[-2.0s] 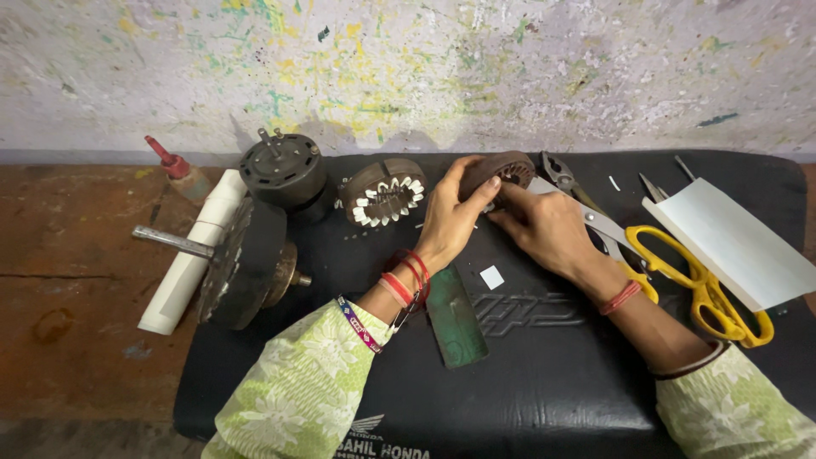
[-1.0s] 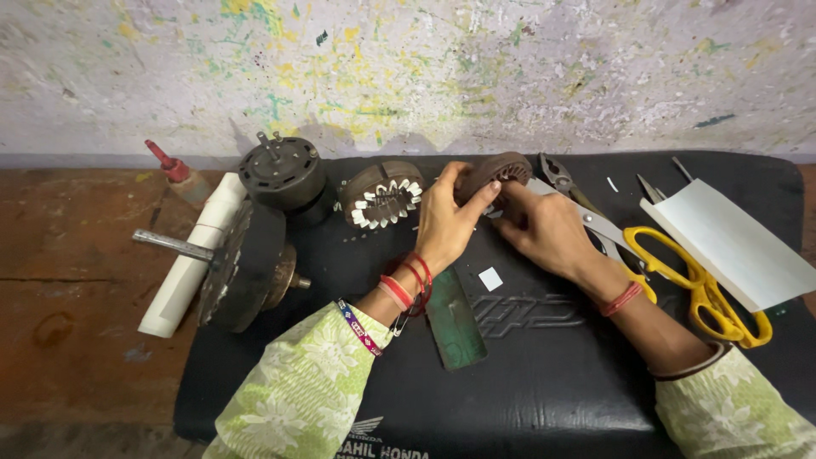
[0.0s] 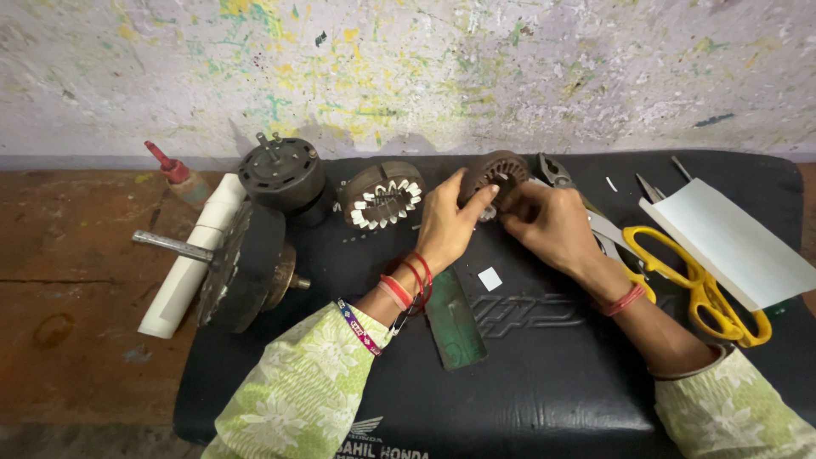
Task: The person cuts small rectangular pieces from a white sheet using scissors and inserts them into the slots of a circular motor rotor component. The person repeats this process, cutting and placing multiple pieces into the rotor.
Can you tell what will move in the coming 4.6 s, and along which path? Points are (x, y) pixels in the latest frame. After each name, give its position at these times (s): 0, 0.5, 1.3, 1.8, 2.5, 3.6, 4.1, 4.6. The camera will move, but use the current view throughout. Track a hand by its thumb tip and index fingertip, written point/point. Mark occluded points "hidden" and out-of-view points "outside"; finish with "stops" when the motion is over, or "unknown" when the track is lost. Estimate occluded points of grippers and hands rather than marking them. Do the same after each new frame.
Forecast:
right hand: (509, 219)/(509, 207) (514, 210)/(513, 199) (506, 213)/(511, 204) (503, 210)/(511, 206) (509, 231)/(502, 208) (531, 201)/(523, 184) (650, 171)/(649, 159) (507, 227)/(507, 209)

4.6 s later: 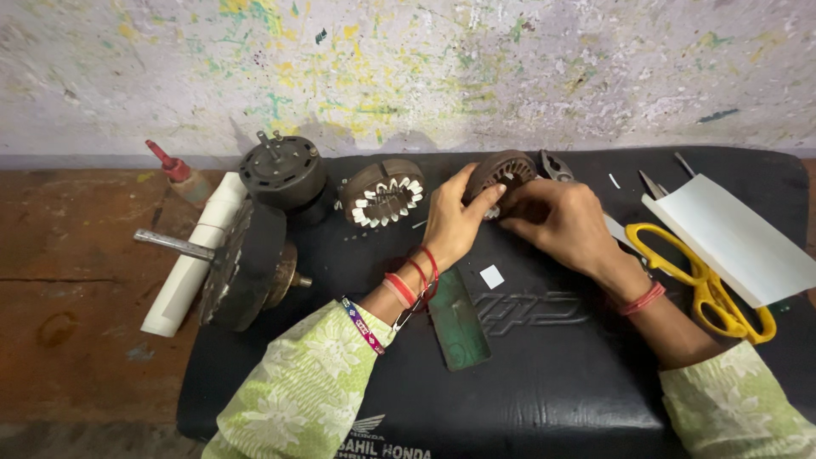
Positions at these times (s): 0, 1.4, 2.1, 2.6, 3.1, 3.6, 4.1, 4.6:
small white paper piece: (492, 213) (509, 223) (531, 186) (560, 169) (554, 178) (530, 206) (526, 231) hidden
right hand: (511, 223)/(511, 204) (523, 221)/(527, 215) (557, 190)/(548, 191) (585, 164)/(581, 175) (575, 175)/(569, 182) (551, 202)/(544, 205) (542, 225)/(537, 227) (507, 282)/(496, 251)

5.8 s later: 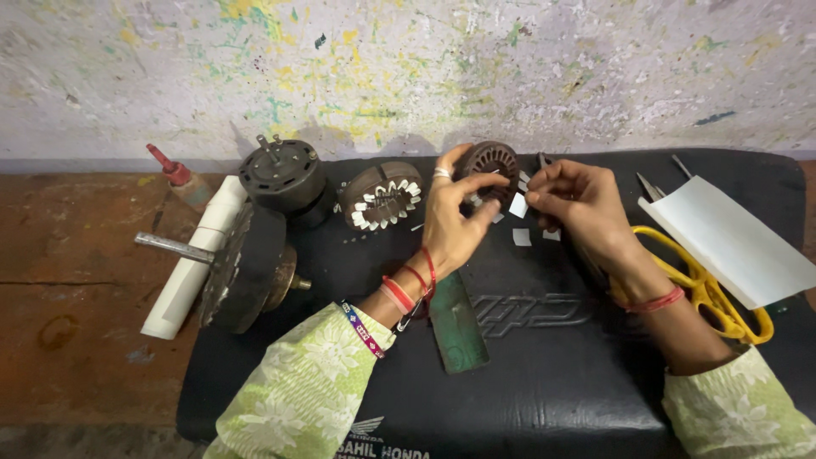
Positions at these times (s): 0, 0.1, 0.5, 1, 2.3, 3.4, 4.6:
brown slotted motor core ring: (488, 175) (488, 176) (494, 176) (496, 175) (499, 177) (502, 178) (508, 183)
small white paper piece: (519, 205) (515, 206) (516, 199) (518, 201) (511, 197) (513, 201) (500, 212)
left hand: (495, 206)/(503, 182) (491, 194)/(503, 179) (521, 218)/(511, 187) (514, 210)/(515, 187) (510, 207)/(510, 184) (505, 200)/(508, 188) (499, 192)/(498, 167)
right hand: (529, 197)/(530, 192) (527, 199)/(529, 192) (531, 193)/(531, 187) (529, 193)/(525, 185) (522, 209)/(523, 193) (520, 210)/(520, 201) (506, 216)/(511, 209)

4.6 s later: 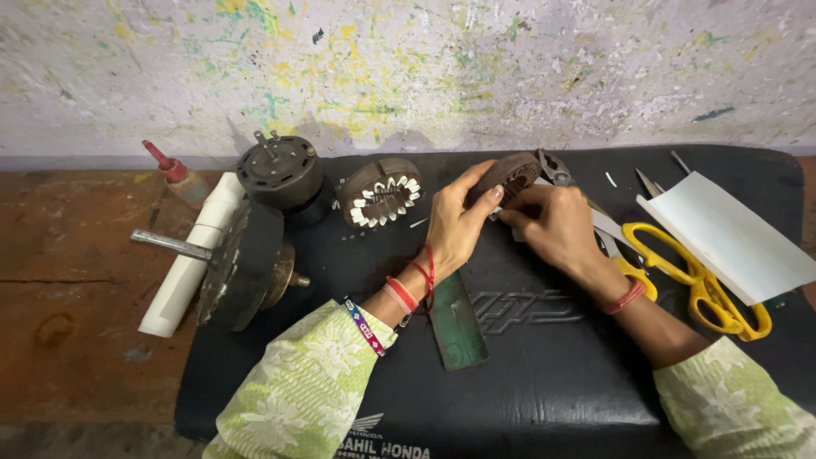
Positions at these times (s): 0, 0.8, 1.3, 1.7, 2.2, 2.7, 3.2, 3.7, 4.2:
right hand: (505, 213)/(510, 207) (502, 212)/(512, 210) (503, 212)/(514, 209) (501, 211)/(513, 212) (503, 208)/(513, 208) (499, 214)/(508, 214) (501, 230)/(511, 214) (501, 223)/(504, 208) (503, 223)/(500, 212)

